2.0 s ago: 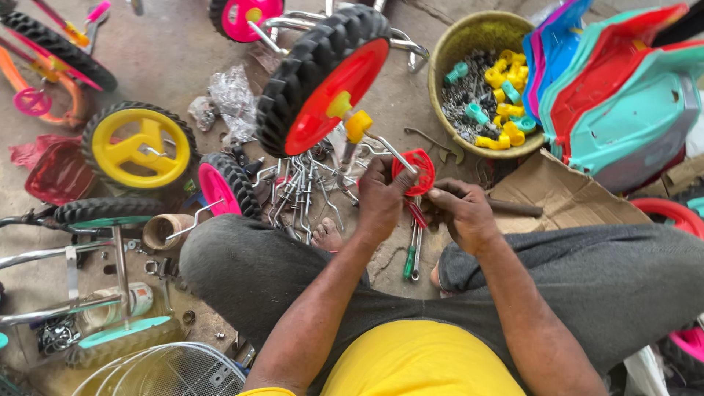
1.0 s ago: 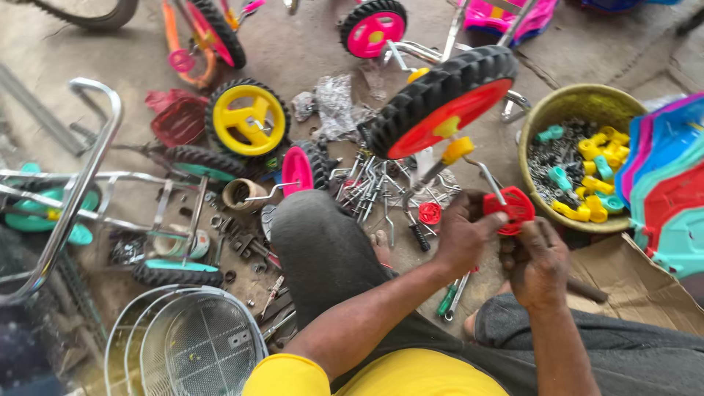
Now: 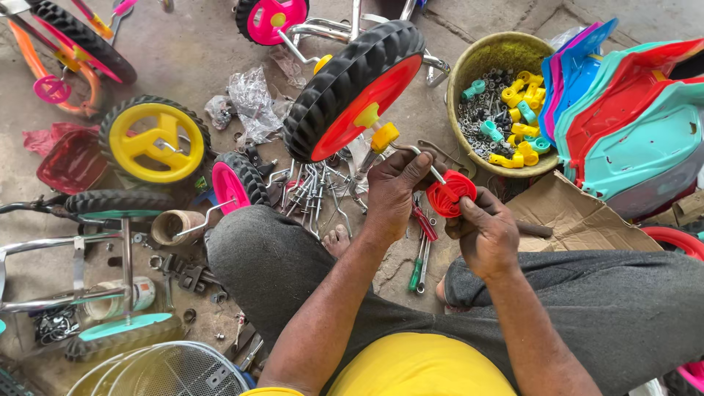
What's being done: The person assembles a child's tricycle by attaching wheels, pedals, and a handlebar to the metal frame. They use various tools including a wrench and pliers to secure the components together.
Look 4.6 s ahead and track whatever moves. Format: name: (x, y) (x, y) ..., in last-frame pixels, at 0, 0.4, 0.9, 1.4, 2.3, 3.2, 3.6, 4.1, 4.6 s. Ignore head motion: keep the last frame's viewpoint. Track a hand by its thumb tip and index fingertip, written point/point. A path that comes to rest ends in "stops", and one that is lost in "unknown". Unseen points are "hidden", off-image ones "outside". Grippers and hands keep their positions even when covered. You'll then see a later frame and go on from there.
chrome tricycle frame with red front wheel: (357, 99) (360, 104) (359, 100) (356, 101) (338, 111) stops
red plastic pedal: (451, 194) (465, 195) (443, 165) (428, 170) (401, 186) (392, 189) stops
left hand: (425, 159)/(432, 161) (438, 158)/(441, 162) (425, 161)/(437, 161) (426, 169)/(432, 165) (400, 182)/(403, 177) (395, 185)/(399, 179) (393, 194)/(398, 181) (400, 192)/(401, 181) (395, 189)/(399, 179)
right hand: (469, 200)/(462, 193) (485, 201)/(480, 195) (452, 177)/(450, 170) (493, 202)/(488, 189) (446, 196)/(439, 185) (415, 198)/(408, 187) (414, 198)/(407, 188) (411, 189)/(409, 181) (408, 191)/(409, 185)

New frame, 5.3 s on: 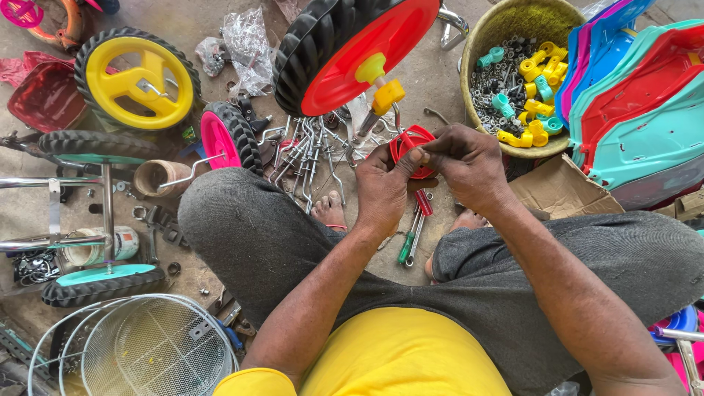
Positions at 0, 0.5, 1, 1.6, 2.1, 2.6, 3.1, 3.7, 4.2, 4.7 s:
chrome tricycle frame with red front wheel: (361, 55) (361, 55) (361, 55) (365, 40) (380, 52) (341, 36) (411, 58) (395, 13) (391, 54) (396, 59)
red plastic pedal: (414, 151) (415, 153) outside stops
red plastic pedal: (386, 156) (386, 156) (386, 156) (386, 156) (386, 156) (386, 156) hidden hidden hidden (441, 133)
left hand: (416, 152)/(418, 149) (419, 154)/(419, 151) (385, 159)/(403, 173) outside/(322, 0) (358, 2)/(362, 17) outside/(306, 3) (361, 60)/(369, 74) (384, 12)/(379, 25) (418, 91)/(397, 93) (424, 145)/(411, 133)
right hand: (421, 157)/(427, 154) (423, 158)/(432, 160) (472, 127)/(457, 126) (423, 141)/(424, 129) (387, 172)/(374, 154) (433, 135)/(440, 135) (415, 97)/(407, 98) (404, 144)/(409, 138) (386, 163)/(394, 156) (452, 140)/(449, 121)

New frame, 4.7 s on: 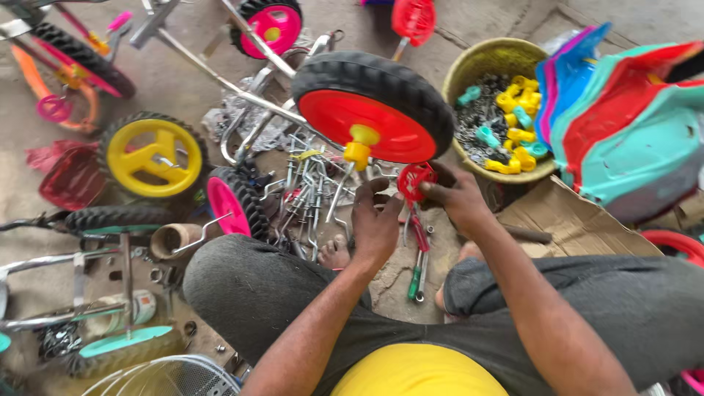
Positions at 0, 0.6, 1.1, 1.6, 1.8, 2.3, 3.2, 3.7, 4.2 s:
chrome tricycle frame with red front wheel: (363, 119) (363, 119) (363, 119) (363, 119) (363, 119) (363, 119) (363, 119) (363, 119) (382, 128)
red plastic pedal: (416, 181) (412, 199) (393, 217) (381, 217) (359, 194) (348, 257) (333, 250) (325, 243) (386, 225)
left hand: (398, 198)/(386, 186) (411, 197)/(405, 191) (396, 205)/(386, 206) (381, 206)/(372, 204) (365, 187)/(355, 189) (354, 251)/(353, 232) (332, 243)/(336, 229) (324, 232)/(327, 222) (392, 213)/(391, 197)
right hand: (425, 188)/(422, 170) (428, 221)/(423, 221) (407, 243)/(413, 242) (396, 249)/(398, 247) (374, 292)/(378, 285) (399, 238)/(405, 236) (396, 237)/(401, 236) (398, 239)/(402, 238) (427, 211)/(432, 212)

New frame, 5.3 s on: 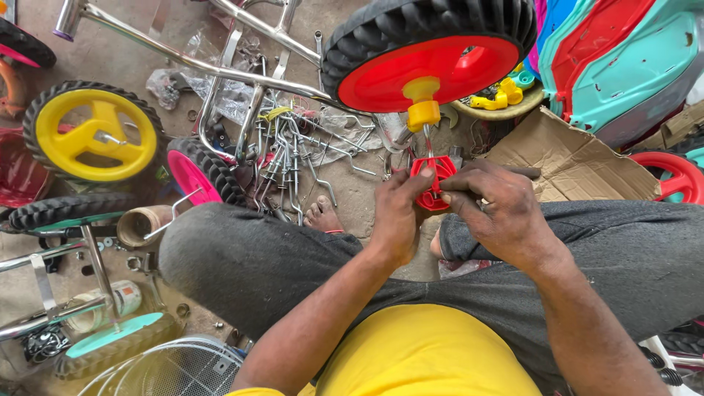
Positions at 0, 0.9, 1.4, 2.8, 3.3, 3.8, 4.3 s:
chrome tricycle frame with red front wheel: (412, 75) (412, 78) (412, 78) (412, 78) (412, 78) (398, 81) (405, 94)
left hand: (424, 169)/(435, 168) (434, 187)/(439, 177) (430, 188)/(434, 172) (434, 188)/(441, 183) (374, 165)/(394, 181) outside (281, 39)/(235, 15)
right hand: (449, 197)/(449, 183) (449, 198)/(445, 186) (445, 187)/(450, 176) (436, 196)/(453, 195) (480, 128)/(470, 136) (409, 149)/(411, 130) (402, 153)/(403, 142)

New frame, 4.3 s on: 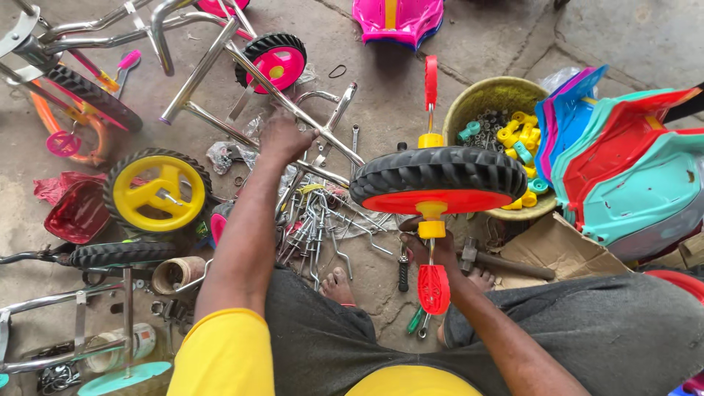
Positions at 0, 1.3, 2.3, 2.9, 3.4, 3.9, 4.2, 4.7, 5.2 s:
chrome tricycle frame with red front wheel: (407, 192) (409, 108) (358, 135) (373, 158) (372, 171) (372, 142) (398, 153) (378, 153) (378, 153)
left hand: (318, 132)/(287, 111) (336, 123)/(337, 132) (401, 150)/(360, 149) (451, 235)/(443, 211) (401, 281)/(400, 265) (390, 230)/(398, 213) (387, 252)/(405, 214) (497, 222)/(502, 201) (617, 254)/(631, 242)
right hand: (401, 238)/(403, 229) (467, 103)/(467, 91) (412, 45)/(410, 41) (468, 209)/(459, 189) (449, 223)/(449, 200) (446, 226)/(443, 201) (498, 229)/(499, 202) (513, 248)/(515, 215) (603, 262)/(619, 243)

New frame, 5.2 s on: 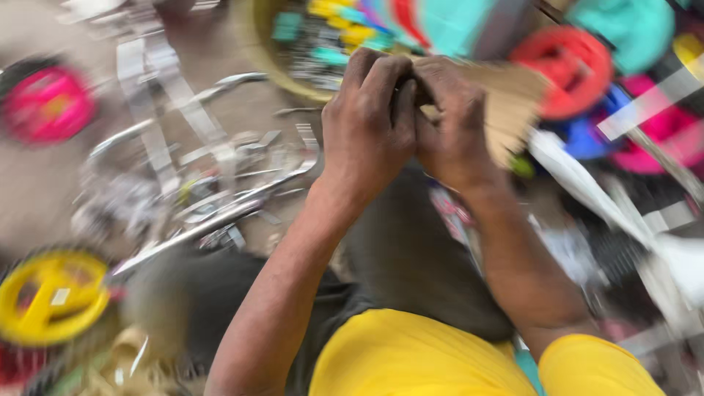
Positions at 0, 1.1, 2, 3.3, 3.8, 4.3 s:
steel axle rod: hidden hidden hidden (527, 134) (502, 76) (512, 77)
bundle of steel rods: hidden (468, 260) (491, 253) (483, 249) stops
small red wheel with black tyre: (561, 73) (561, 73) (561, 73) (561, 73) (576, 67) (602, 52)
left hand: (408, 87)/(406, 65) (500, 163)/(494, 156) (548, 212)/(550, 201) (449, 9)/(469, 18) (518, 75)/(521, 75) (543, 69)/(534, 72)
right hand: (406, 102)/(405, 71) (469, 249)/(475, 239) (527, 219)/(533, 198) (576, 163)/(525, 155) (569, 82)/(610, 68) (592, 75)/(626, 48)

